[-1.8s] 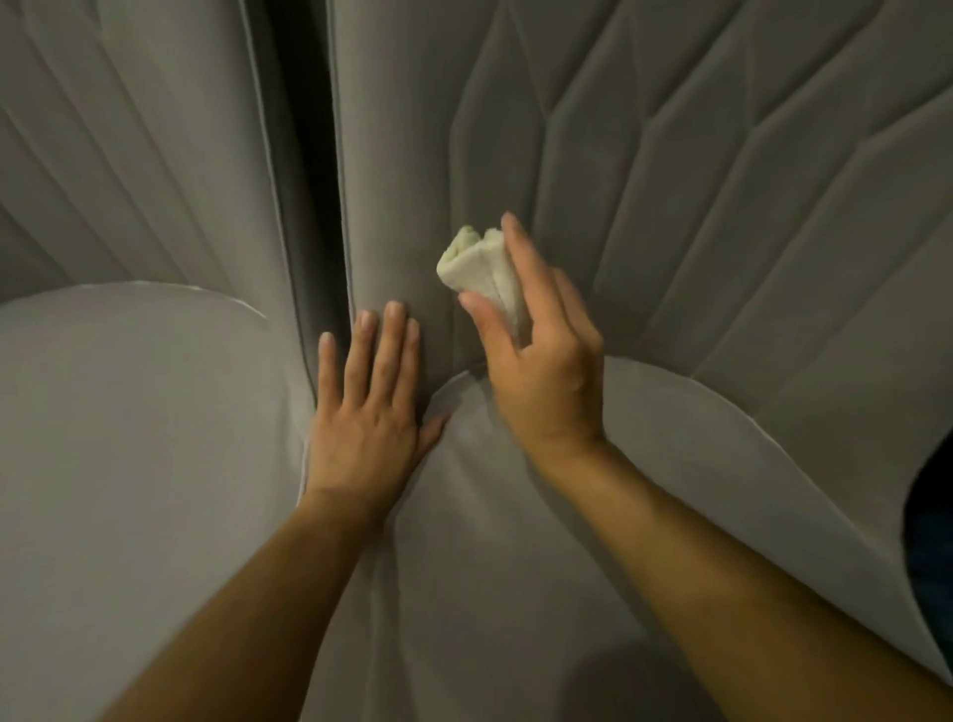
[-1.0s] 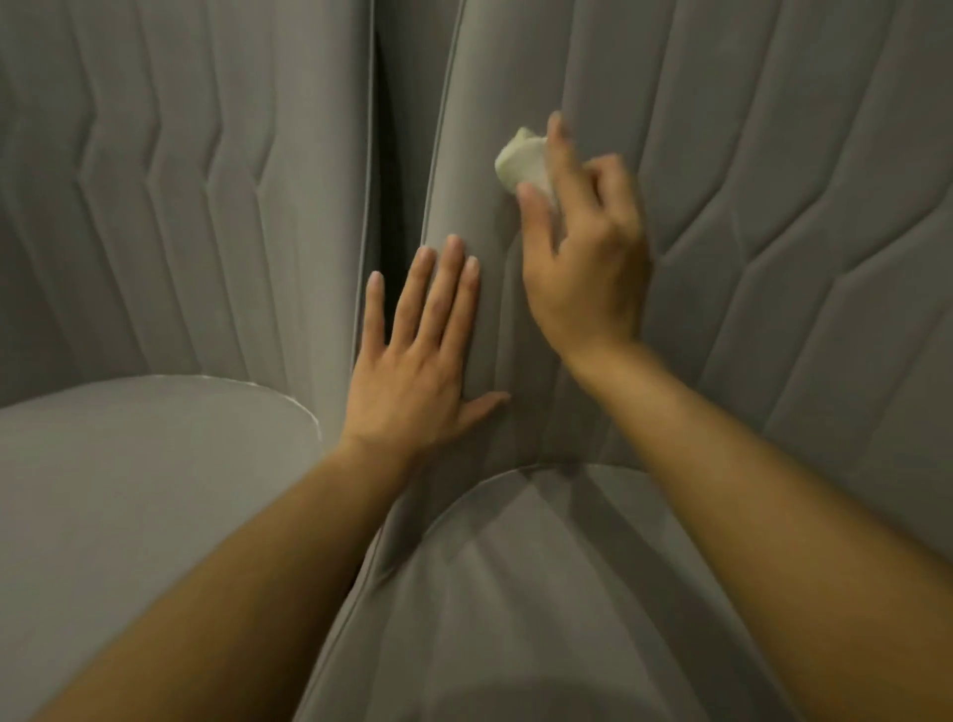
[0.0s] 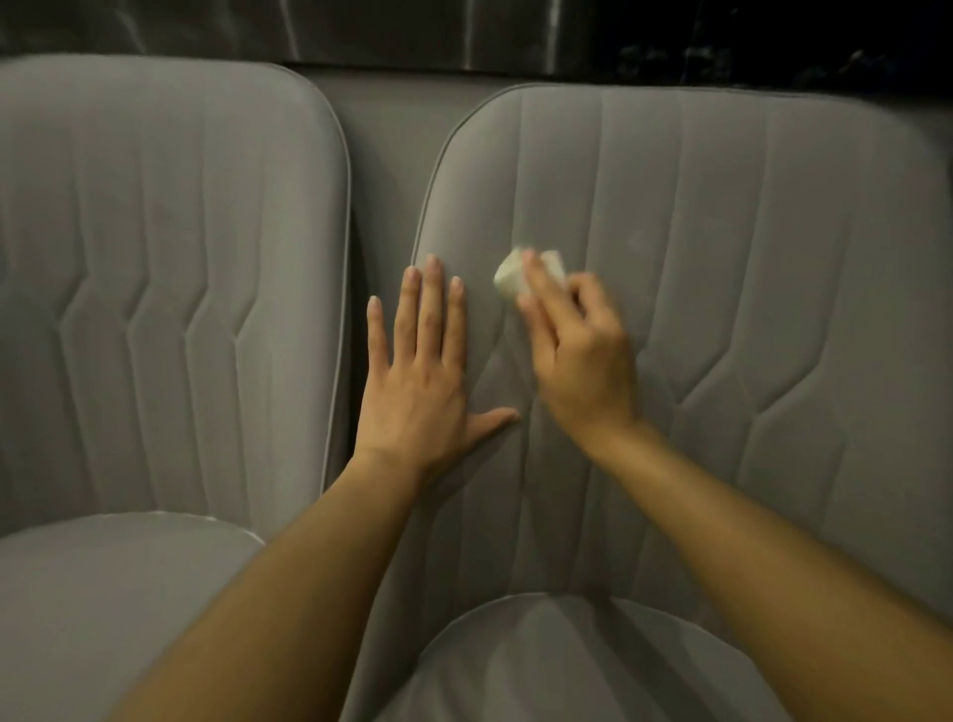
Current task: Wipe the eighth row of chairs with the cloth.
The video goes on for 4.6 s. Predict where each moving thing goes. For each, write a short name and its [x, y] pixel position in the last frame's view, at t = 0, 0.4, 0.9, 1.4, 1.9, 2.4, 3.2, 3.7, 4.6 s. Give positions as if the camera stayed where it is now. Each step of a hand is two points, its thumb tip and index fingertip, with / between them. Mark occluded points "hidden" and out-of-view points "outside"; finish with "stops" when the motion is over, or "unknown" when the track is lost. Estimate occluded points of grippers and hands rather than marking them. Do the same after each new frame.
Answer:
folded white cloth: [526, 275] [513, 258] [549, 61] [583, 69] [574, 182] [562, 259] [562, 256] [553, 326] [598, 268]
left hand: [524, 399]/[445, 271] [526, 380]/[455, 250] [547, 338]/[468, 201] [542, 340]/[469, 208] [539, 340]/[466, 211] [539, 351]/[468, 225] [527, 367]/[465, 248] [524, 367]/[466, 252] [507, 388]/[457, 283]
right hand: [523, 295]/[529, 249] [508, 281]/[520, 238] [555, 61]/[564, 16] [584, 81]/[589, 34] [569, 185]/[578, 141] [557, 278]/[571, 240] [557, 271]/[570, 231] [549, 340]/[562, 307] [595, 279]/[604, 245]

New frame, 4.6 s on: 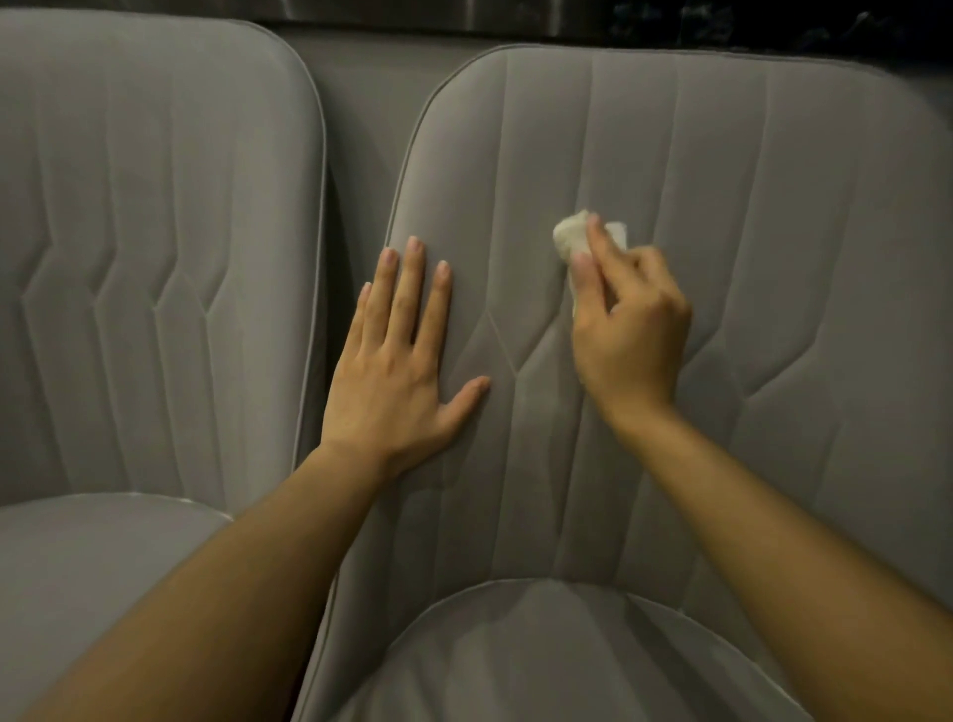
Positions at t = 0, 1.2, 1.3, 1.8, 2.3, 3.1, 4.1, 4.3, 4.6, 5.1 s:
folded white cloth: [585, 240] [518, 465] [501, 523] [573, 354] [604, 329] [610, 164] [692, 88] [658, 151] [723, 47] [636, 245]
left hand: [488, 366]/[436, 255] [485, 382]/[434, 270] [484, 383]/[434, 271] [486, 384]/[435, 273] [516, 319]/[465, 200] [537, 286]/[486, 175] stops
right hand: [581, 251]/[592, 216] [502, 472]/[524, 425] [489, 526]/[499, 484] [566, 361]/[585, 319] [602, 350]/[610, 302] [609, 179]/[617, 139] [679, 92]/[741, 27] [649, 162]/[689, 117] [715, 48]/outside [628, 260]/[657, 216]

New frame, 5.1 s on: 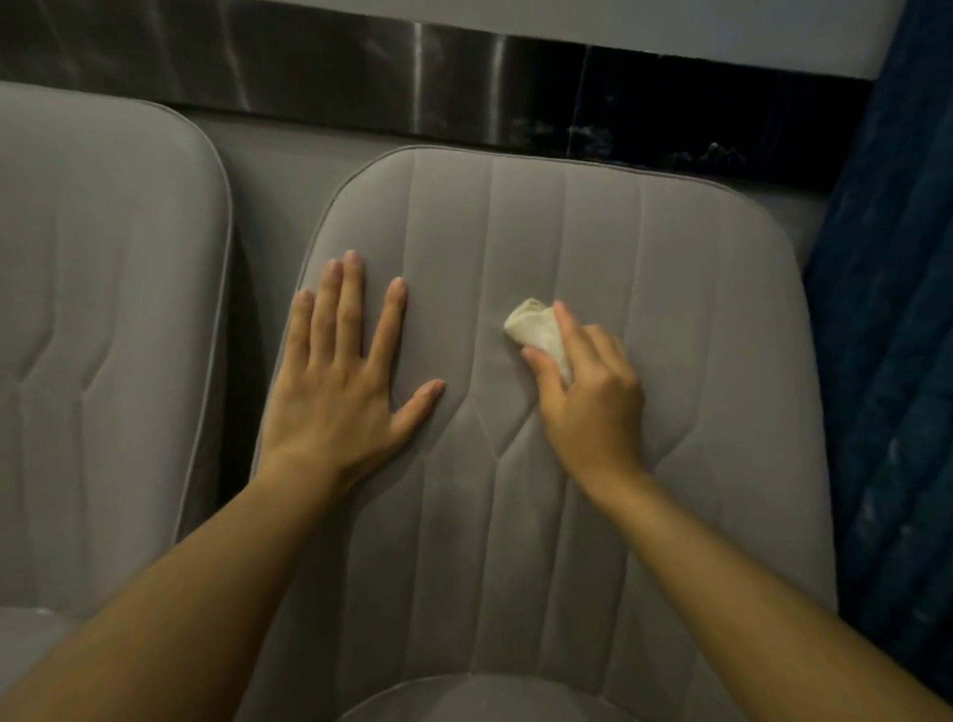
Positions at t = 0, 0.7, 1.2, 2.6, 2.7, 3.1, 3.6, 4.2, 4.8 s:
folded white cloth: [539, 330] [518, 436] [465, 549] [518, 543] [502, 556] [529, 460] [536, 476] [567, 434] [589, 359]
left hand: [438, 372]/[390, 268] [443, 390]/[398, 286] [443, 391]/[399, 289] [445, 417]/[407, 318] [444, 416]/[407, 317] [445, 420]/[411, 322] [453, 427]/[424, 329] [517, 379]/[496, 285] [516, 392]/[494, 299]
right hand: [532, 345]/[557, 305] [519, 443]/[542, 405] [468, 563]/[482, 519] [508, 561]/[534, 516] [485, 574]/[519, 529] [518, 478]/[550, 430] [543, 494]/[557, 449] [581, 450]/[593, 409] [594, 381]/[613, 338]

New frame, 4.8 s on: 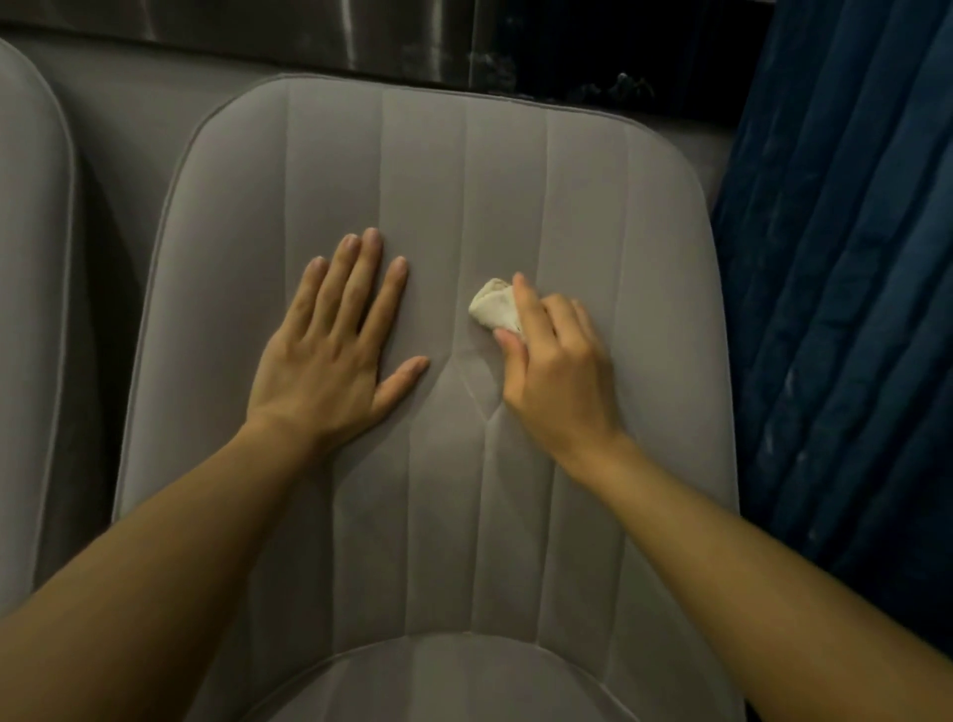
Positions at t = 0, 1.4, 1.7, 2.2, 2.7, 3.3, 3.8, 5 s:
folded white cloth: [497, 307] [511, 332] [520, 356] [530, 374] [501, 424] [467, 468] [442, 574] [487, 581]
left hand: [424, 346]/[393, 247] [426, 383]/[400, 289] [428, 388]/[401, 291] [422, 431]/[398, 339] [422, 431]/[398, 338] [421, 428]/[399, 338] [419, 449]/[397, 355] [448, 447]/[425, 346]
right hand: [503, 329]/[521, 283] [512, 350]/[540, 305] [519, 376]/[552, 340] [534, 392]/[566, 356] [504, 450]/[529, 410] [474, 493]/[487, 447] [453, 591]/[452, 539] [488, 612]/[497, 557]

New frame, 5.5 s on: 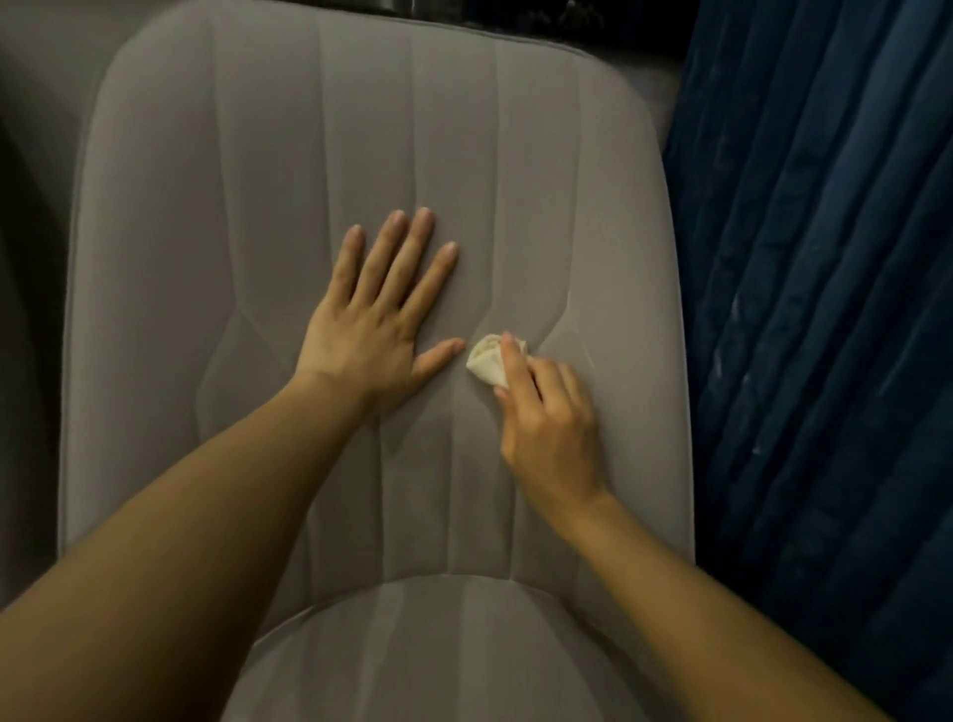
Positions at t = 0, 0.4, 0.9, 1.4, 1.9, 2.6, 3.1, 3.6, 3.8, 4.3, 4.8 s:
folded white cloth: [493, 360] [507, 190] [536, 44] [505, 168] [542, 130] [540, 220] [522, 322] [537, 335] [529, 372] [527, 417] [510, 469]
left hand: [460, 332]/[446, 236] [461, 330]/[437, 233] [491, 309]/[443, 120] [530, 281]/[459, 96] [527, 276]/[463, 97] [516, 317]/[462, 146] [506, 360]/[462, 198] [498, 381]/[461, 225] [494, 391]/[456, 234] [482, 421]/[446, 275] [460, 449]/[448, 301]
right hand: [508, 385]/[515, 340] [516, 217]/[539, 164] [544, 48]/outside [516, 185]/[530, 135] [552, 135]/[570, 73] [545, 240]/[565, 187] [532, 341]/[548, 301] [551, 358]/[569, 316] [540, 397]/[556, 355] [543, 436]/[556, 396] [522, 492]/[528, 453]

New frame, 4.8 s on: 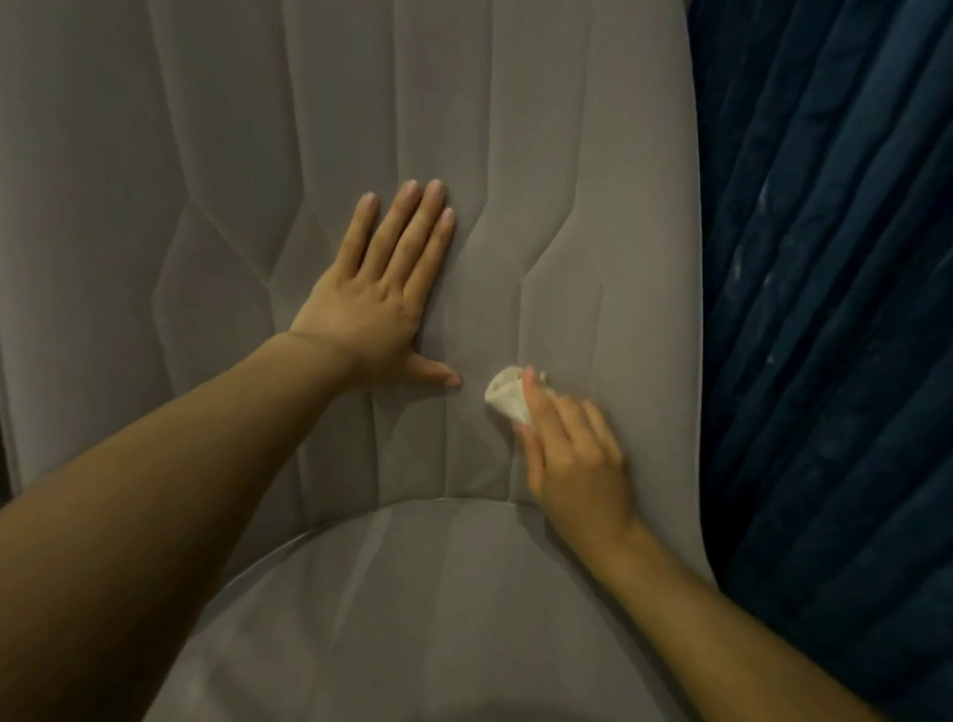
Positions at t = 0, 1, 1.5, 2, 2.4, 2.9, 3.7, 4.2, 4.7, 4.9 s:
folded white cloth: [511, 395] [563, 412] [599, 498] [591, 517] [617, 303] [657, 128] [620, 191] [649, 5] outside outside
left hand: [457, 375]/[441, 206] [487, 408]/[456, 225] [522, 425]/[488, 260] [511, 430]/[493, 262] [580, 322]/[564, 102] [554, 295]/[561, 55] [551, 239]/outside [553, 191]/outside [533, 174]/outside [536, 172]/outside
right hand: [525, 418]/[530, 378] [583, 431]/[588, 383] [618, 523]/[606, 474] [600, 536]/[601, 486] [630, 324]/[644, 273] [663, 153]/[694, 92] [638, 206]/[650, 153] [662, 22]/outside outside outside

